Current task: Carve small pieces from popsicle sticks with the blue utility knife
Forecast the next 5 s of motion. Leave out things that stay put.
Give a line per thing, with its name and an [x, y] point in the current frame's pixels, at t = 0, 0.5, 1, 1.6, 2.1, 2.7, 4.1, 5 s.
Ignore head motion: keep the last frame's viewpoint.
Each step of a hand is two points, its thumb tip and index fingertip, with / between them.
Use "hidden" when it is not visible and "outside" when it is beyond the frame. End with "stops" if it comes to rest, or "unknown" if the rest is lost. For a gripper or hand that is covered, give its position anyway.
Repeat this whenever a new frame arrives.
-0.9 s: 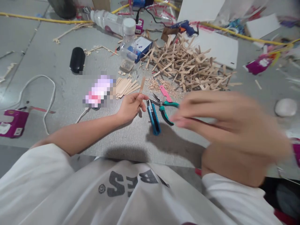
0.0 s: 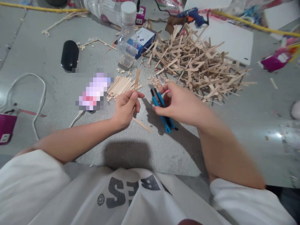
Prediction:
blue utility knife: [162, 110] [159, 95] [160, 93] [161, 93] [160, 94] [162, 91] [159, 97] [163, 92]
notched popsicle stick: [136, 85] [141, 86] [142, 87] [144, 89] [143, 89] [143, 89] [143, 90] [144, 91]
left hand: [143, 88]/[143, 99] [147, 91]/[143, 102] [148, 93]/[147, 101] [147, 97]/[146, 105] stops
right hand: [154, 109]/[158, 98] [154, 97]/[157, 90] [149, 96]/[160, 91] [151, 96]/[159, 93] [150, 96]/[159, 94] [151, 96]/[160, 93] [151, 99]/[158, 97] [152, 96]/[160, 93]

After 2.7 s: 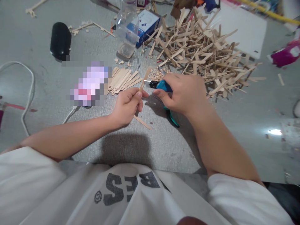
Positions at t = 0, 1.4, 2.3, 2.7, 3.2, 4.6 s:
blue utility knife: [164, 86] [160, 92] [165, 87] [162, 90] [165, 84] [151, 96]
notched popsicle stick: [143, 82] [143, 83] [145, 85] [145, 85] [144, 87] [138, 73]
left hand: [148, 91]/[146, 99] [149, 90]/[145, 101] [148, 92]/[147, 100] [145, 94]/[146, 101] [148, 93]/[147, 101] [137, 61]/[123, 90]
right hand: [152, 90]/[161, 87] [151, 94]/[158, 92] [153, 91]/[161, 88] [151, 93]/[159, 91] [154, 88]/[162, 87] [147, 101]/[154, 100]

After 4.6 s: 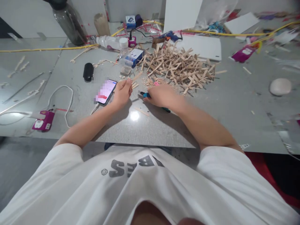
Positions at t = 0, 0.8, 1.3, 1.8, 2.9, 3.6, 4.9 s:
blue utility knife: [147, 96] [151, 99] [161, 108] [162, 106] [162, 114] [164, 120] [162, 119]
notched popsicle stick: [134, 79] [132, 99] stops
popsicle stick: [142, 112] [142, 112] [142, 109] [141, 106] stops
left hand: [132, 73]/[127, 91] [142, 133]/[139, 117] [142, 132]/[143, 113] [143, 135]/[144, 112] [138, 136]/[147, 111] [139, 134]/[145, 114] [139, 135]/[144, 117]
right hand: [144, 99]/[150, 99] [142, 92]/[145, 87] [148, 107]/[150, 97] [148, 109]/[146, 103] [144, 113]/[143, 107] [145, 115]/[143, 114] [146, 113]/[142, 109]

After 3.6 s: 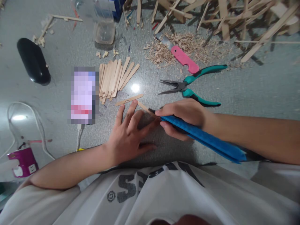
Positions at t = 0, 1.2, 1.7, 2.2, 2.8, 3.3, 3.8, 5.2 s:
blue utility knife: [198, 134] [195, 132] [194, 131] [193, 132] [191, 136] [191, 137] [193, 141] [186, 144]
left hand: [154, 145]/[159, 118] [153, 144]/[157, 121] [154, 144]/[158, 120] [154, 143]/[158, 120] [155, 143]/[157, 120] [154, 142]/[157, 120] [154, 142]/[159, 119] [156, 145]/[153, 121]
right hand: [159, 123]/[156, 120] [161, 118]/[152, 113] [160, 118]/[150, 110] [158, 113]/[159, 120] [161, 119]/[151, 115] [162, 120]/[152, 115] [163, 120]/[153, 115] [158, 122]/[154, 124]

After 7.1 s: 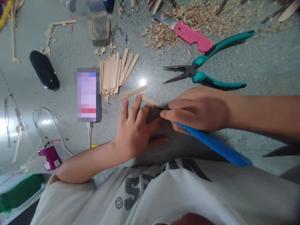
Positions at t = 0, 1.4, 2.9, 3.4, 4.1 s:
blue utility knife: [206, 139] hidden [220, 127] [218, 121] [226, 121]
left hand: [166, 138]/[162, 115] [165, 139]/[167, 112] stops

